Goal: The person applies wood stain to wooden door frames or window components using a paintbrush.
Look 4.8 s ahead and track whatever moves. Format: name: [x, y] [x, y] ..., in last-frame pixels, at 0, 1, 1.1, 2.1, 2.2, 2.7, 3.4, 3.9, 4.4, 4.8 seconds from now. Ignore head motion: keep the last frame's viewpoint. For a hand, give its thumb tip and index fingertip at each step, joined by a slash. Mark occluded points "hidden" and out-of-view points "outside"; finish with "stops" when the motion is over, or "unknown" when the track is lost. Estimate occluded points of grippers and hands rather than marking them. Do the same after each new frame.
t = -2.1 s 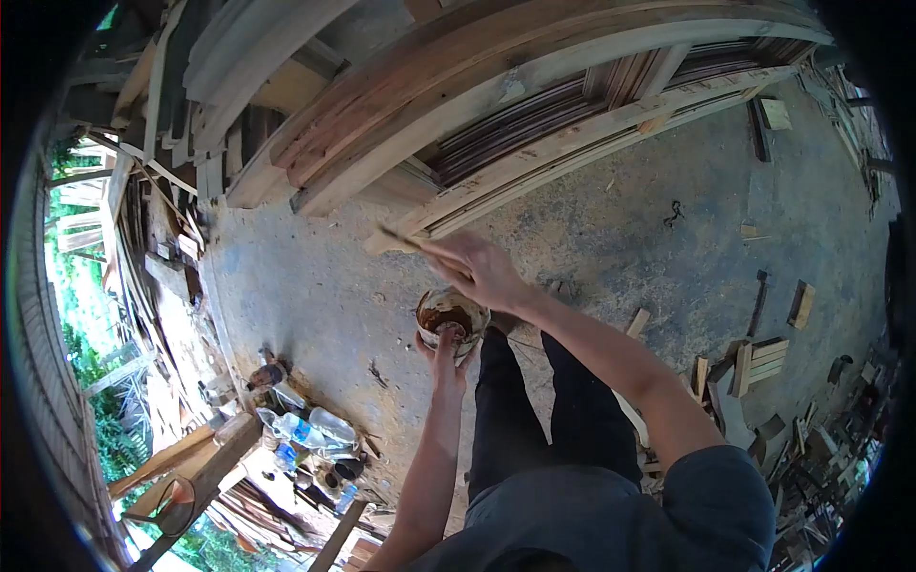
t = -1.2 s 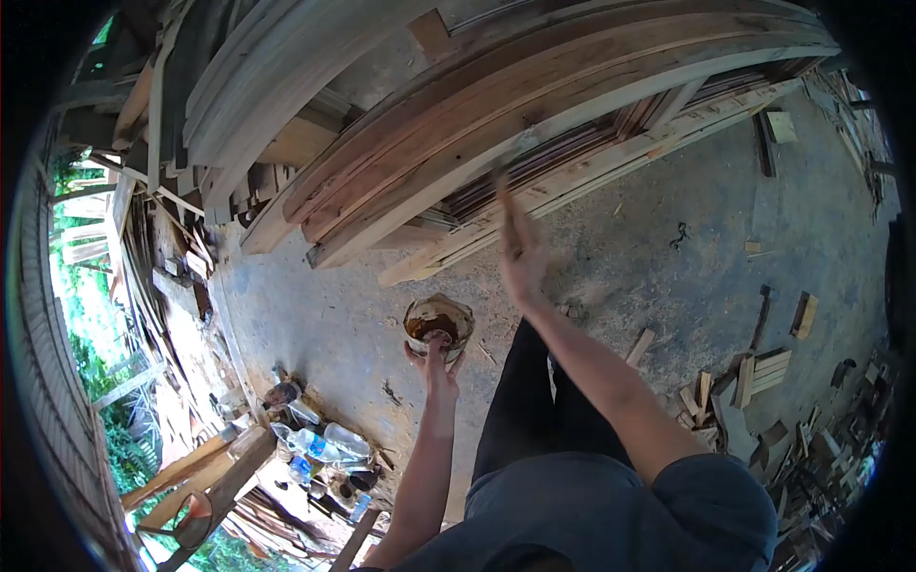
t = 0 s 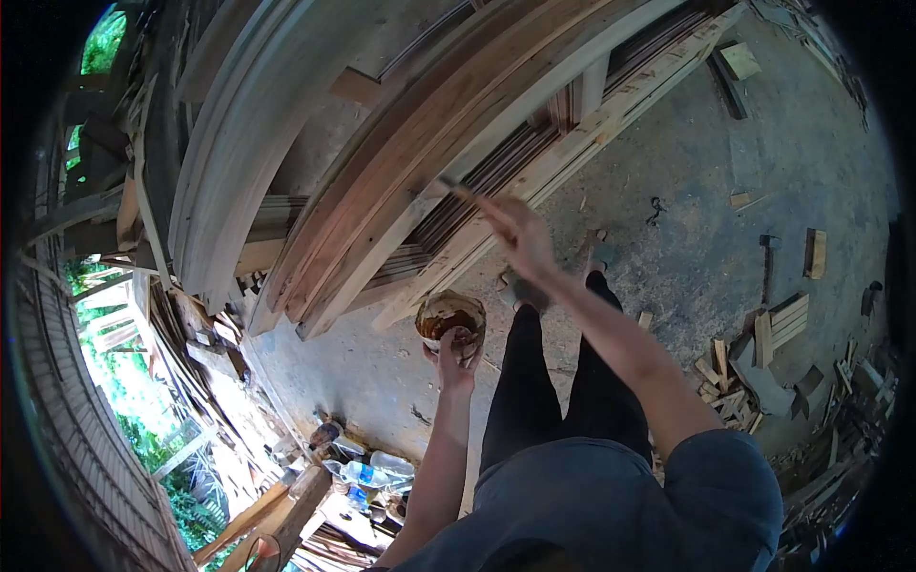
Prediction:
wooden-handled paintbrush: [475, 202] [535, 161] [579, 140] [665, 66] [629, 74] [649, 200] [668, 50] [643, 70] [657, 40] [690, 32]
stained white plastic container: [451, 323] [489, 304] [489, 303] [530, 273] [538, 269] [559, 234] [541, 197] [540, 192] [579, 158] [622, 146]
left hand: [451, 333]/[424, 341] [490, 314]/[453, 314] [490, 312]/[453, 312] [535, 284]/[493, 278] [543, 279]/[499, 274] [571, 248]/[521, 239] [548, 205]/[496, 199] [542, 199]/[499, 188] [585, 162]/[537, 151] [632, 148]/[580, 136]
right hand: [489, 225]/[479, 202] [550, 176]/[537, 154] [582, 155]/[576, 131] [660, 86]/[662, 72] [632, 97]/[631, 83] [666, 211]/[654, 194] [672, 68]/[669, 58] [649, 83]/[642, 65] [667, 63]/[665, 48] [698, 43]/[688, 31]

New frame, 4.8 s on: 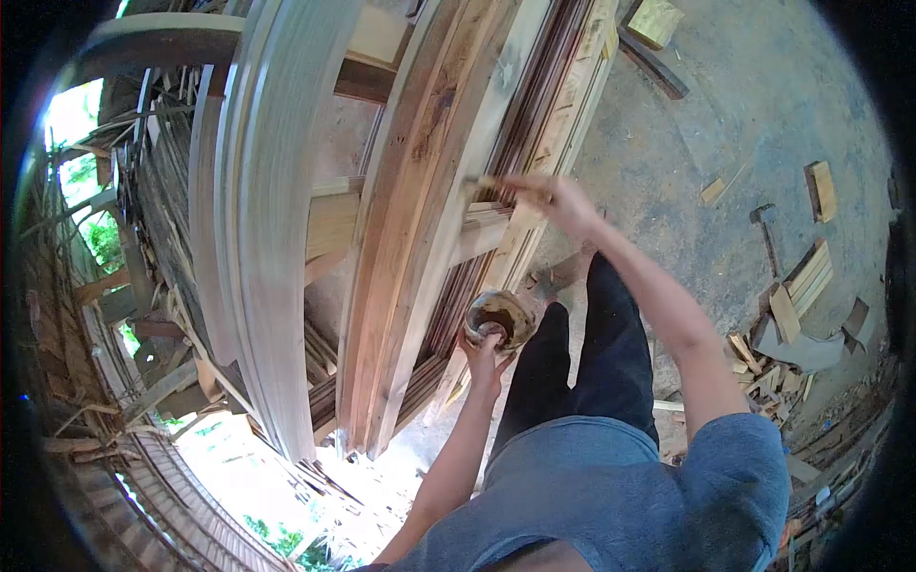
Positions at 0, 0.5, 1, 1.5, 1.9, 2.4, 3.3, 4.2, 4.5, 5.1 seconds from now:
wooden-handled paintbrush: [508, 184] [520, 148] [529, 159] [525, 166] [587, 17] [553, 158] outside outside [588, 9] outside
stained white plastic container: [498, 323] [522, 302] [522, 304] [532, 280] [531, 277] [530, 254] [533, 184] [596, 98] [610, 81] [629, 72]
left hand: [498, 335]/[465, 326] [522, 316]/[483, 304] [521, 320]/[482, 306] [534, 294]/[505, 284] [534, 291]/[510, 280] [536, 270]/[501, 262] [531, 196]/[491, 191] [605, 103]/[565, 108] [621, 86]/[582, 91] [641, 71]/[595, 81]
right hand: [520, 197]/[508, 179] [529, 173]/[523, 148] [540, 171]/[526, 155] [537, 177]/[525, 158] [591, 32]/[584, 21] [571, 167]/[555, 150] [611, 6]/outside outside [614, 14]/[594, 3] outside

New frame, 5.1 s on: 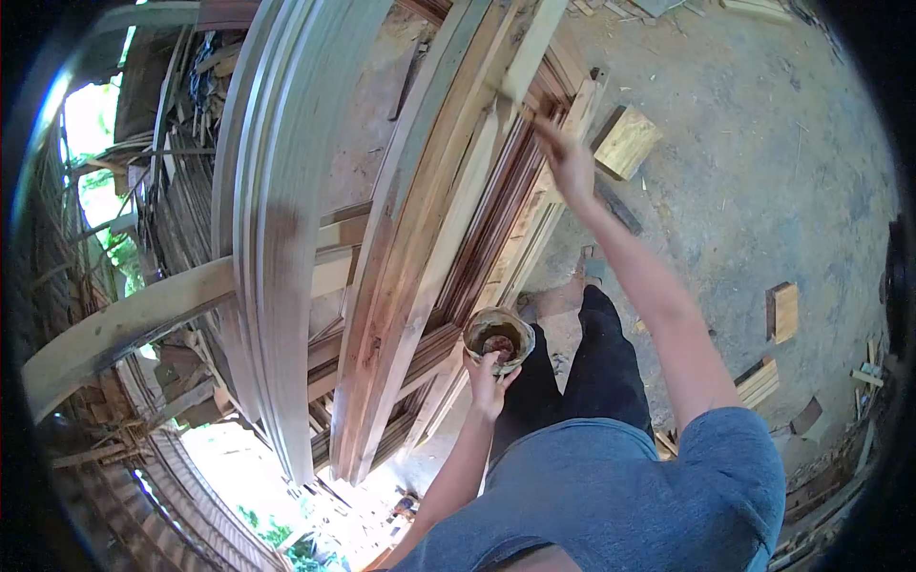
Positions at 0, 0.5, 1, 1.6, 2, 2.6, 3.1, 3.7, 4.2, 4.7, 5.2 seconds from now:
wooden-handled paintbrush: [527, 114] [486, 245] [490, 240] [547, 130] [525, 180] [575, 110] [547, 99] [577, 20] [583, 47] [580, 66] outside
stained white plastic container: [498, 340] [476, 353] [466, 363] [469, 349] [510, 274] [537, 249] [534, 257] [539, 261] [539, 262] [545, 254] [547, 263]
left hand: [496, 355]/[473, 341] [477, 367]/[457, 362] [467, 375]/[450, 369] [469, 361]/[453, 356] [515, 290]/[485, 288] [542, 263]/[499, 255] [538, 269]/[502, 264] [544, 274]/[504, 268] [544, 272]/[504, 265] [551, 267]/[509, 260] [553, 272]/[513, 267]
right hand: [542, 143]/[539, 124] [511, 260]/[498, 248] [499, 257]/[498, 242] [557, 152]/[552, 137] [550, 187]/[539, 168] [594, 120]/[586, 118] [571, 104]/[562, 97] [594, 42]/[586, 28] [599, 66]/[591, 52] [594, 83]/[585, 68] [622, 3]/outside

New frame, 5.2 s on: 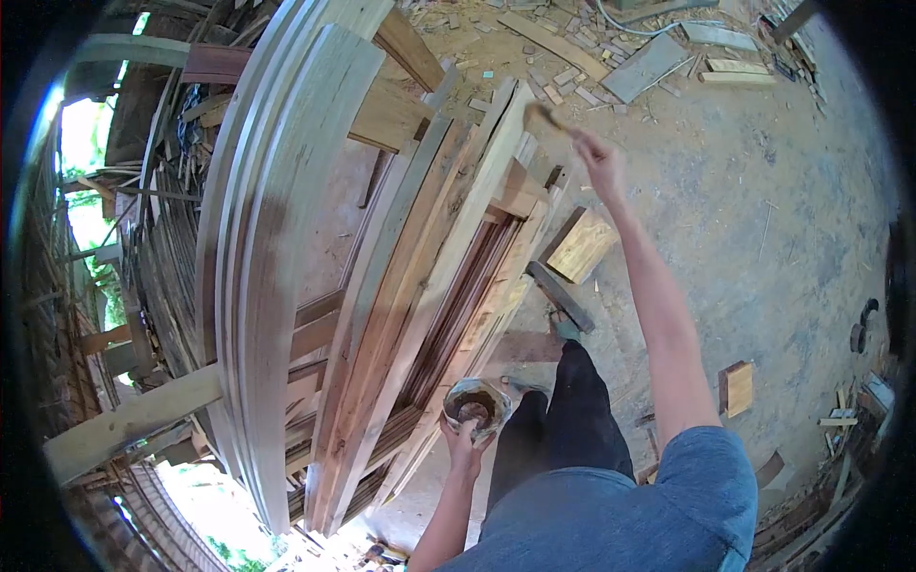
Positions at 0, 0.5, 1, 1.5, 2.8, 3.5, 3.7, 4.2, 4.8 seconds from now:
wooden-handled paintbrush: [561, 127] [502, 295] hidden hidden [525, 218] [530, 217] [553, 216] [543, 175] [544, 188]
stained white plastic container: [474, 409] [481, 411] [521, 439] [559, 464] [618, 366] [551, 301] [539, 309] [539, 308] [521, 333]
left hand: [475, 422]/[447, 407] [483, 426]/[455, 413] [510, 466]/[486, 456] [572, 491]/[541, 478] [623, 377]/[602, 383] [558, 313]/[549, 305] [548, 320]/[547, 303] [542, 315]/[541, 301] [521, 345]/[519, 329]
right hand: [574, 149]/[572, 139] [508, 302]/[497, 286] [529, 484]/[530, 475] [579, 515]/[572, 509] [554, 231]/[535, 227] [551, 219]/[541, 223] [567, 209]/[552, 216] [568, 180]/[555, 181] [567, 194]/[556, 194]

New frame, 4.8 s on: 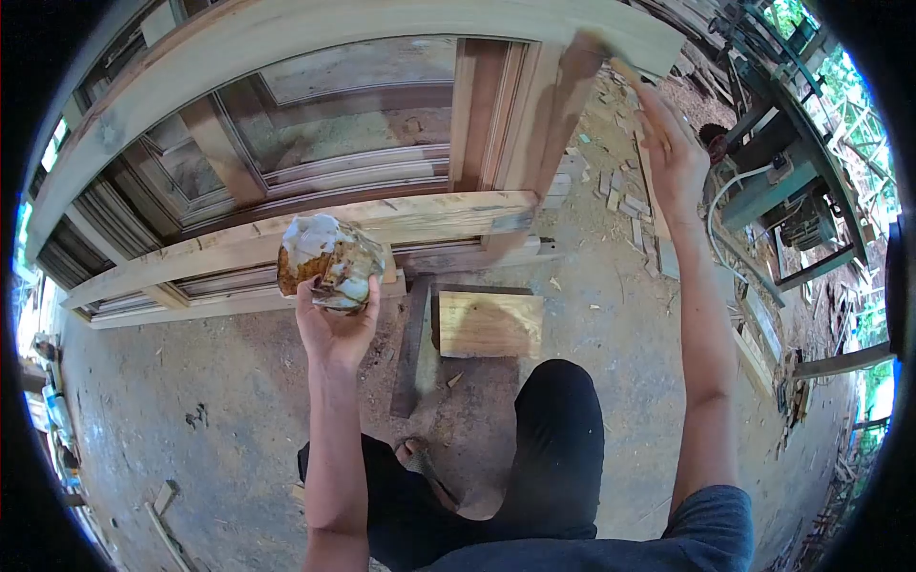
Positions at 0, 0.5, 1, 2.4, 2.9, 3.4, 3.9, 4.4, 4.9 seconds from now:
wooden-handled paintbrush: [627, 74] [571, 170] [556, 216] [580, 189] [562, 217] [573, 101] [560, 145] [452, 241] [418, 267]
stained white plastic container: [331, 263] [336, 259] [348, 255] [436, 292] [389, 310] [370, 323] [292, 401] [270, 323] [225, 267]
left hand: [310, 273]/[336, 260] [315, 272]/[339, 259] [332, 266]/[353, 255] [437, 307]/[406, 299] [391, 328]/[381, 317] [370, 347]/[371, 335] [299, 424]/[299, 401] [266, 340]/[272, 328] [220, 289]/[211, 280]
right hand: [634, 129]/[630, 101] [586, 189]/[571, 164] [572, 227]/[563, 204] [595, 224]/[593, 202] [573, 239]/[563, 218] [591, 143]/[581, 116] [567, 180]/[569, 152] [461, 266]/[462, 246] [408, 286]/[419, 271]

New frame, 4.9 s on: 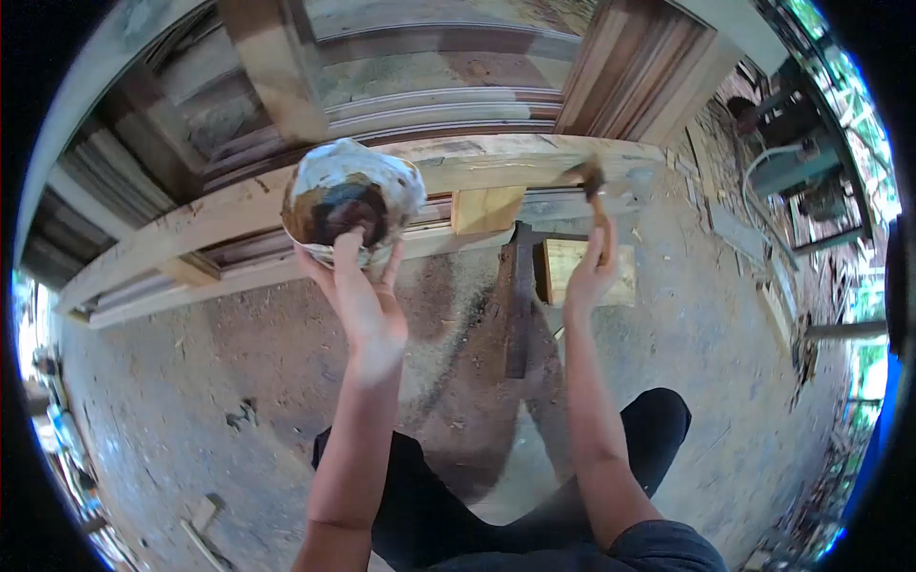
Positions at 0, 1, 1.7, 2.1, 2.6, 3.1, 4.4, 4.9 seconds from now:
wooden-handled paintbrush: [598, 210] [414, 221] [629, 197] [492, 222] [447, 252] [626, 206] [528, 233] [575, 262]
stained white plastic container: [352, 203] [299, 208] [296, 221] [303, 219] [305, 224] [307, 216] [424, 220] [480, 234]
left hand: [358, 234]/[313, 227] [293, 231]/[271, 223] [286, 237]/[281, 226] [290, 233]/[298, 216] [289, 240]/[298, 223] [300, 237]/[293, 224] [422, 244]/[359, 212] [481, 262]/[424, 213]
right hand: [590, 230]/[593, 215] [423, 258]/[429, 226] [625, 217]/[629, 211] [511, 256]/[506, 238] [458, 262]/[461, 241] [611, 223]/[612, 211] [571, 263]/[567, 238] [603, 287]/[600, 267]

